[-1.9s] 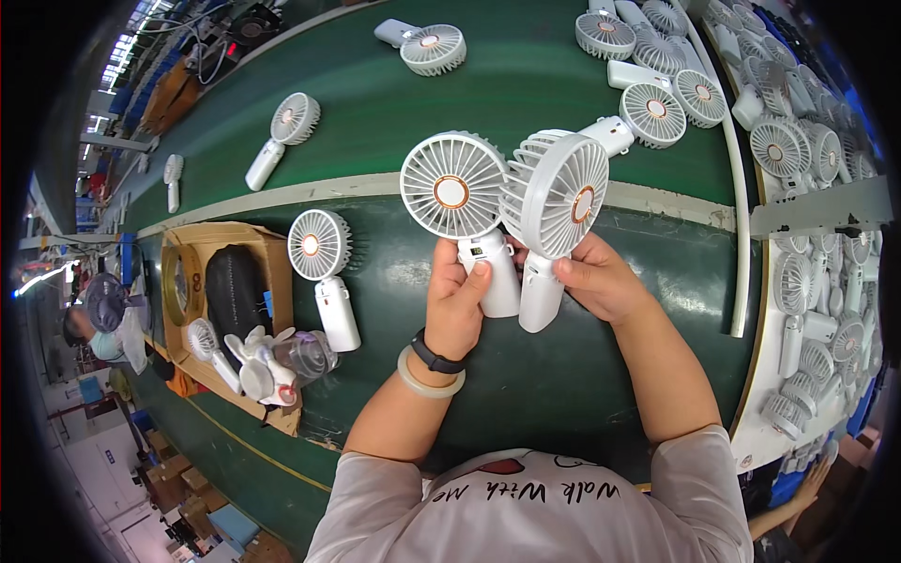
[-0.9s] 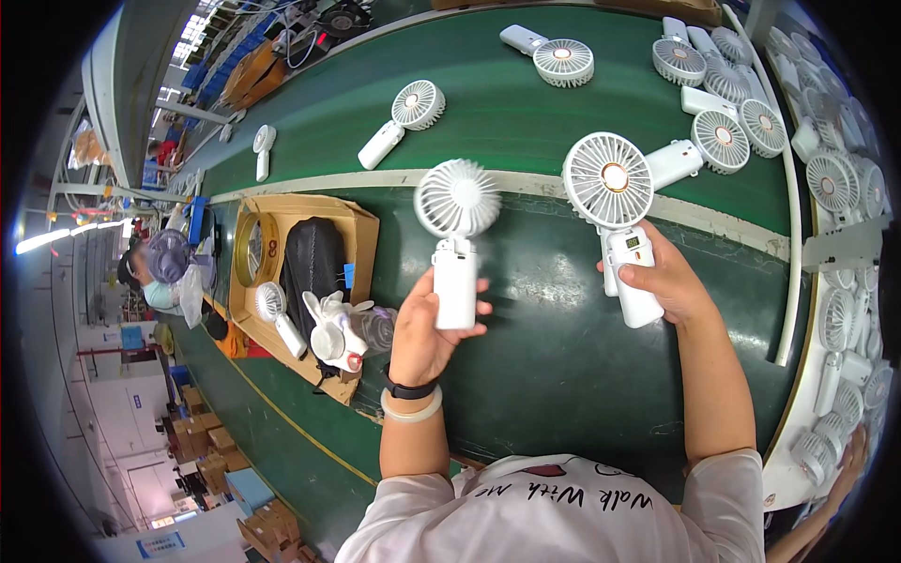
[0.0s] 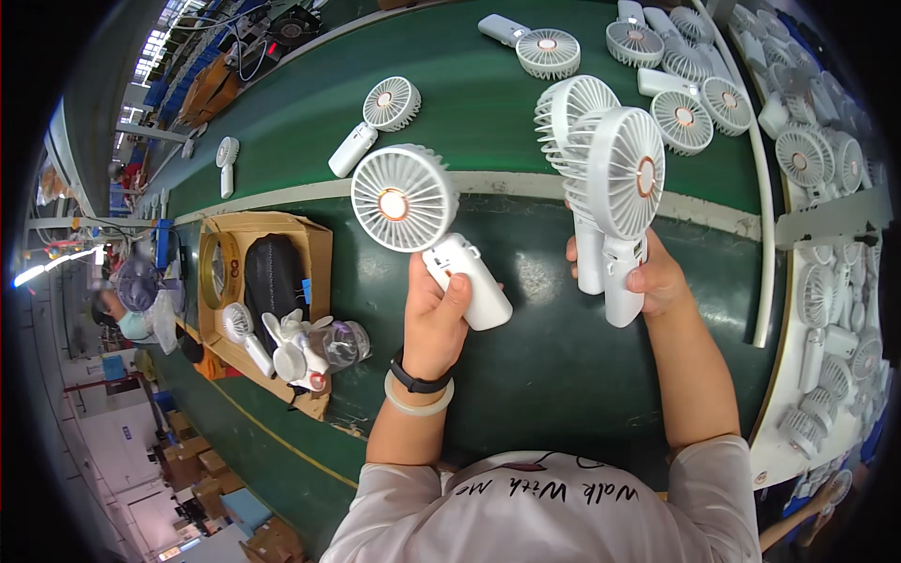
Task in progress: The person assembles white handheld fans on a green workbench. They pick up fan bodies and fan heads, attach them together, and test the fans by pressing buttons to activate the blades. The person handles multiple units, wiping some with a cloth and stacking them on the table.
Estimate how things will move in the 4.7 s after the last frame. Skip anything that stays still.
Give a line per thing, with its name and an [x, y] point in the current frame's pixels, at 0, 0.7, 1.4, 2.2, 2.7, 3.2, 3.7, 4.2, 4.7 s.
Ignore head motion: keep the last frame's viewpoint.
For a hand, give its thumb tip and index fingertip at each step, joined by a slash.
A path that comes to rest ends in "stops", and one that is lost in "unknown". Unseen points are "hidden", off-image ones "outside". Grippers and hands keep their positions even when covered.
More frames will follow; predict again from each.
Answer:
white handheld fan: [577, 176] [582, 197] [575, 197] [637, 189] [750, 246] hidden hidden hidden hidden
white handheld fan: [625, 211] [631, 235] [615, 232] [678, 199] [778, 275] hidden hidden hidden hidden
white handheld fan: [427, 232] [481, 236] [464, 239] [582, 188] [687, 226] hidden hidden hidden hidden
white handheld fan: [376, 121] [376, 121] [376, 121] [455, 108] [550, 168] [583, 333] [486, 381] [506, 337] [551, 204]
left hand: [466, 278]/[453, 234] [505, 284]/[490, 239] [497, 287]/[486, 242] [444, 132]/[411, 117] [490, 182]/[531, 184] [500, 300]/[561, 263] [486, 310]/[546, 269] [578, 331]/[569, 264] [585, 247]/[578, 198]
right hand: [628, 286]/[577, 211] [614, 311]/[567, 213] [605, 309]/[561, 220] [690, 238]/[612, 191] [780, 324]/[721, 236] unknown

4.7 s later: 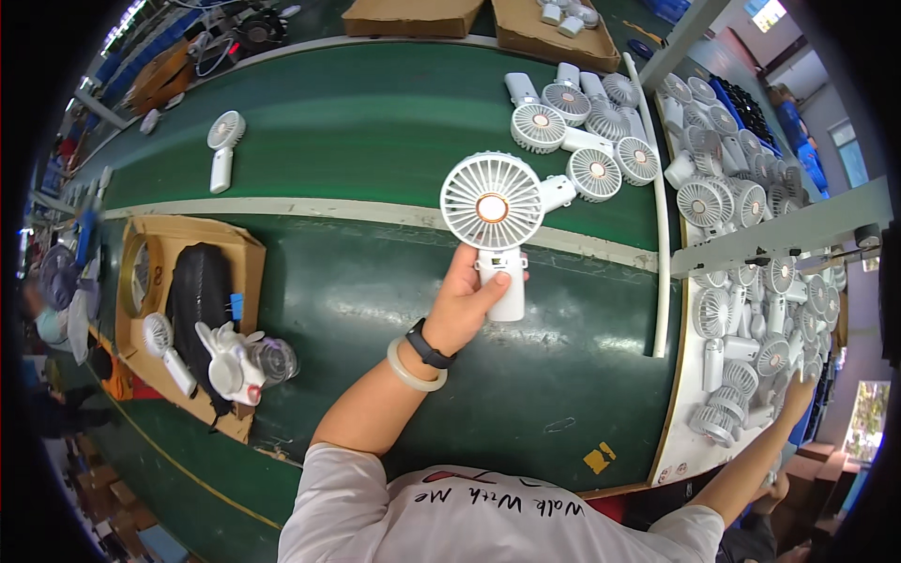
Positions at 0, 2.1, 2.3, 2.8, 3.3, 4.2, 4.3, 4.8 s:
white handheld fan: [496, 232] [464, 220] [475, 234] [622, 347] [770, 355] hidden hidden hidden
white handheld fan: [577, 182] [546, 216] [529, 225] [489, 279] [495, 278] [335, 332] [249, 353] [163, 392]
clear bottle topped with white cloth: [248, 363] [248, 363] [248, 363] [248, 363] [248, 363] [248, 363] [248, 363] [268, 350]
left hand: [506, 274]/[502, 234] [482, 278]/[489, 240] [439, 270]/[495, 268] [564, 372]/[596, 342] [739, 354]/[738, 357] [342, 390]/[399, 354] [278, 405]/[327, 345] [213, 423]/[194, 371]
right hand: [799, 370]/[810, 374] [565, 244]/[537, 231] [519, 261]/[519, 239] [500, 325]/[506, 297] [494, 320]/[506, 283] [416, 339]/[406, 365] [370, 332]/[374, 325] [292, 374]/[270, 323]

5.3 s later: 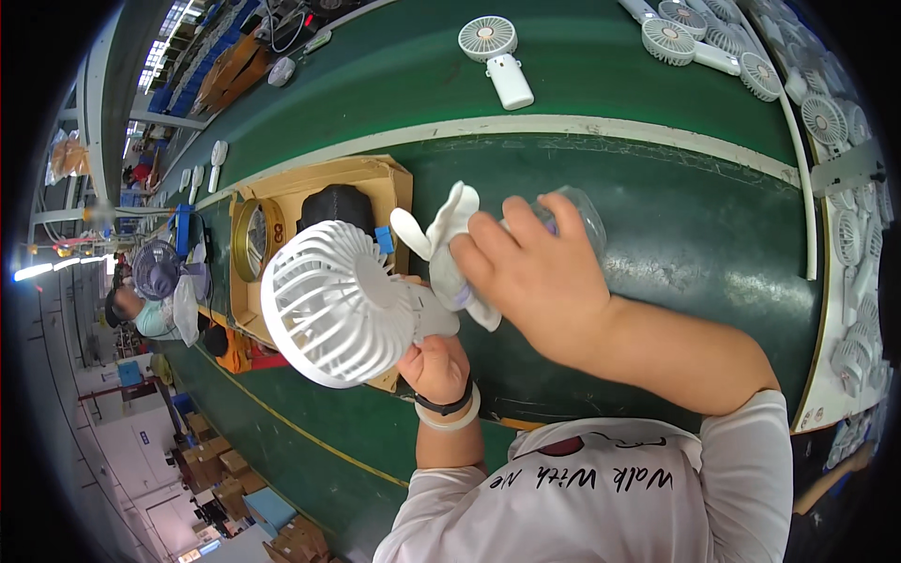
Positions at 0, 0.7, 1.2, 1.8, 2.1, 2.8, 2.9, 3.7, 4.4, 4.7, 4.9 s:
white handheld fan: [359, 307] [371, 272] [373, 276] [390, 252] [397, 250] [430, 259] [440, 265] [427, 242] [437, 250] [630, 185] [619, 170]
clear bottle topped with white cloth: [507, 251] [513, 267] [528, 261] [548, 288] [556, 278] [559, 252] [560, 256] [546, 254] [373, 280] [398, 271] [398, 271]
left hand: [428, 338]/[383, 288] [410, 328]/[405, 264] [445, 306]/[407, 268] [425, 304]/[423, 252] [430, 305]/[431, 251] [476, 299]/[432, 258] [474, 304]/[431, 261] [474, 295]/[450, 253] [483, 359]/[492, 260] [650, 246]/[644, 198] [641, 213]/[630, 177]
right hand: [497, 279]/[471, 248] [533, 305]/[522, 238] [513, 288]/[506, 257] [560, 322]/[562, 254] [567, 314]/[572, 241] [542, 271]/[524, 246] [545, 277]/[524, 250] [539, 265]/[514, 239] [391, 316]/[362, 253] [561, 228]/[548, 181] [642, 136]/[633, 108]

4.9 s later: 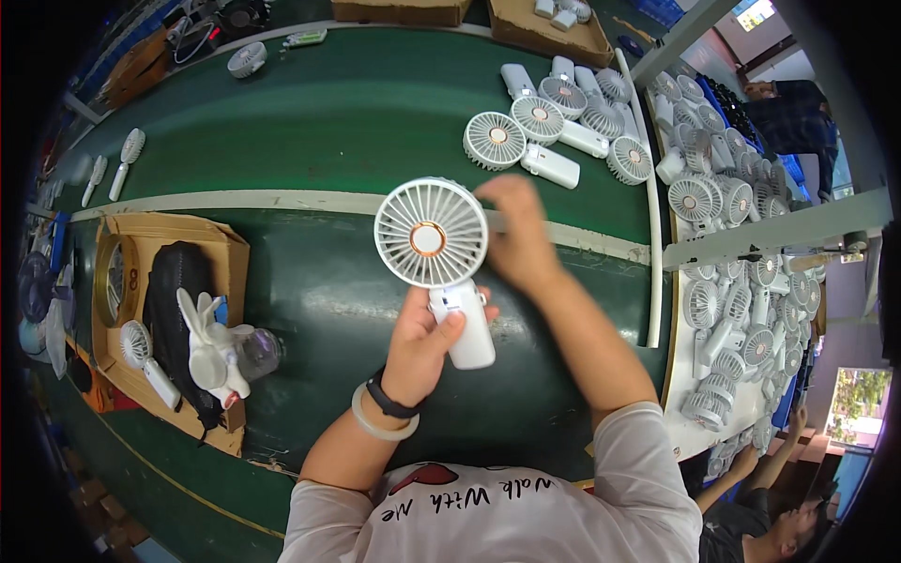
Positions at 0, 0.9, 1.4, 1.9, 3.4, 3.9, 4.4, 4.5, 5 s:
white handheld fan: [442, 267] [433, 256] [429, 257] [418, 259] [416, 265] [407, 269] [415, 263] [414, 263] [399, 273]
white handheld fan: [517, 151] [512, 216] [503, 220] [484, 242] [445, 252] [448, 265] [456, 259] [454, 261] [446, 256]
white handheld fan: [529, 104] [529, 104] [529, 104] [529, 104] [533, 106] [470, 163] [501, 165] [529, 172] [518, 206]
left hand: [457, 313]/[455, 272] [448, 288]/[448, 263] [441, 290]/[443, 259] [419, 280]/[435, 262] [400, 278]/[442, 270] [390, 275]/[432, 281] [397, 263]/[443, 262] [396, 261]/[451, 260] [382, 285]/[446, 266]
right hand: [482, 222]/[478, 194] [559, 234]/[502, 227] [554, 238]/[490, 231] [497, 271]/[480, 253] [511, 141]/[531, 107] [477, 209]/[486, 152] [521, 209]/[528, 172] [546, 212]/[525, 189] [556, 232]/[505, 220]

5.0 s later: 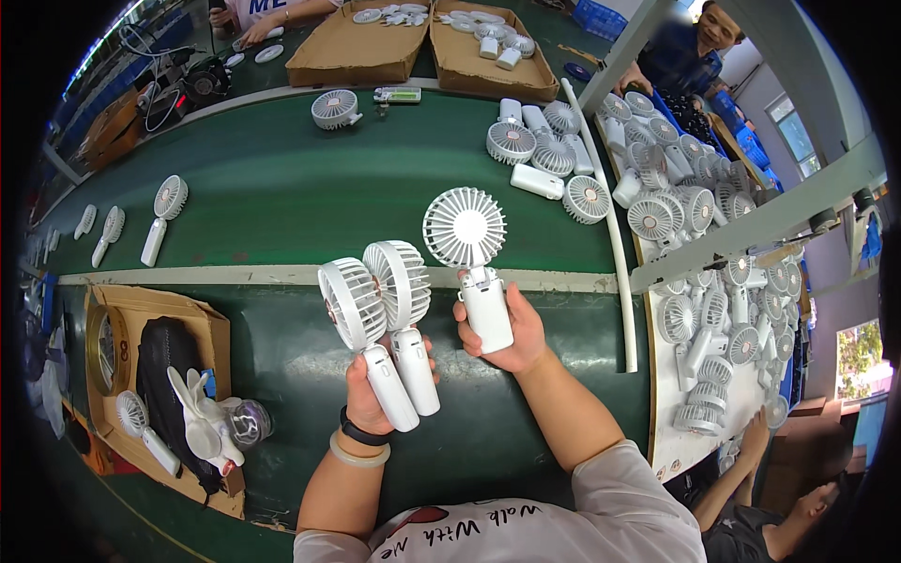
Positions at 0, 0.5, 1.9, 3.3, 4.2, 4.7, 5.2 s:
white handheld fan: [367, 341] [351, 345] [364, 350] [516, 295] hidden hidden hidden
white handheld fan: [405, 322] [386, 321] [395, 321] [562, 295] hidden hidden hidden
white handheld fan: [472, 262] [476, 265] [459, 286] [643, 366] [786, 394] [743, 368] hidden
left hand: [352, 355]/[412, 328] [343, 357]/[397, 323] [369, 370]/[392, 311] [471, 467]/[478, 449] [422, 430]/[412, 390] [451, 407]/[440, 361] [481, 389]/[459, 335]
right hand: [513, 280]/[462, 277] [524, 281]/[461, 280] [457, 327]/[451, 291] [619, 362]/[533, 306] [759, 388]/[761, 380] [749, 374]/[739, 371] [615, 324]/[608, 305]

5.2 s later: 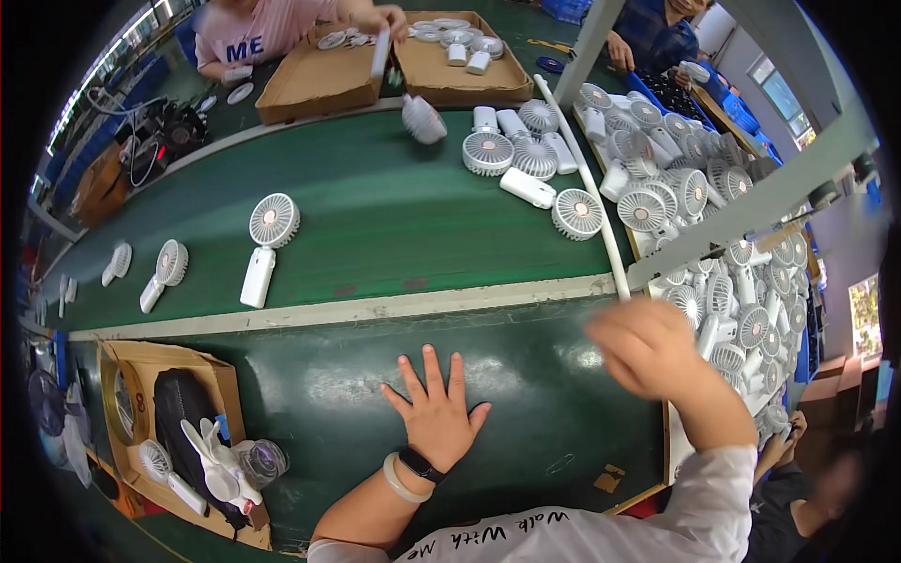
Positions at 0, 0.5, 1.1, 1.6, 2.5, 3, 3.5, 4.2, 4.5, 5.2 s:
white handheld fan: [486, 145] [483, 142] [452, 199] [494, 356] [457, 328] [448, 343] [448, 344] [448, 344] [443, 338] [403, 370]
white handheld fan: [558, 203] [558, 203] [558, 203] [558, 203] [573, 351] [552, 296] [551, 274] [516, 292] [513, 294] [504, 302]
left hand: [485, 406]/[456, 356] [489, 413]/[462, 361] [484, 409]/[452, 356] [469, 405]/[461, 361] [443, 375]/[425, 338] [481, 395]/[486, 370] [512, 467]/[523, 443] [391, 403]/[380, 382] [404, 372]/[398, 328] [382, 418]/[411, 390]
right hand: [610, 334]/[599, 317] [478, 171]/[490, 140] [478, 244]/[468, 193] [535, 301]/[501, 270] [573, 424]/[573, 418] [554, 341]/[583, 311] [570, 296]/[538, 285] [554, 340]/[507, 309] [549, 349]/[502, 311] [524, 373]/[494, 324]

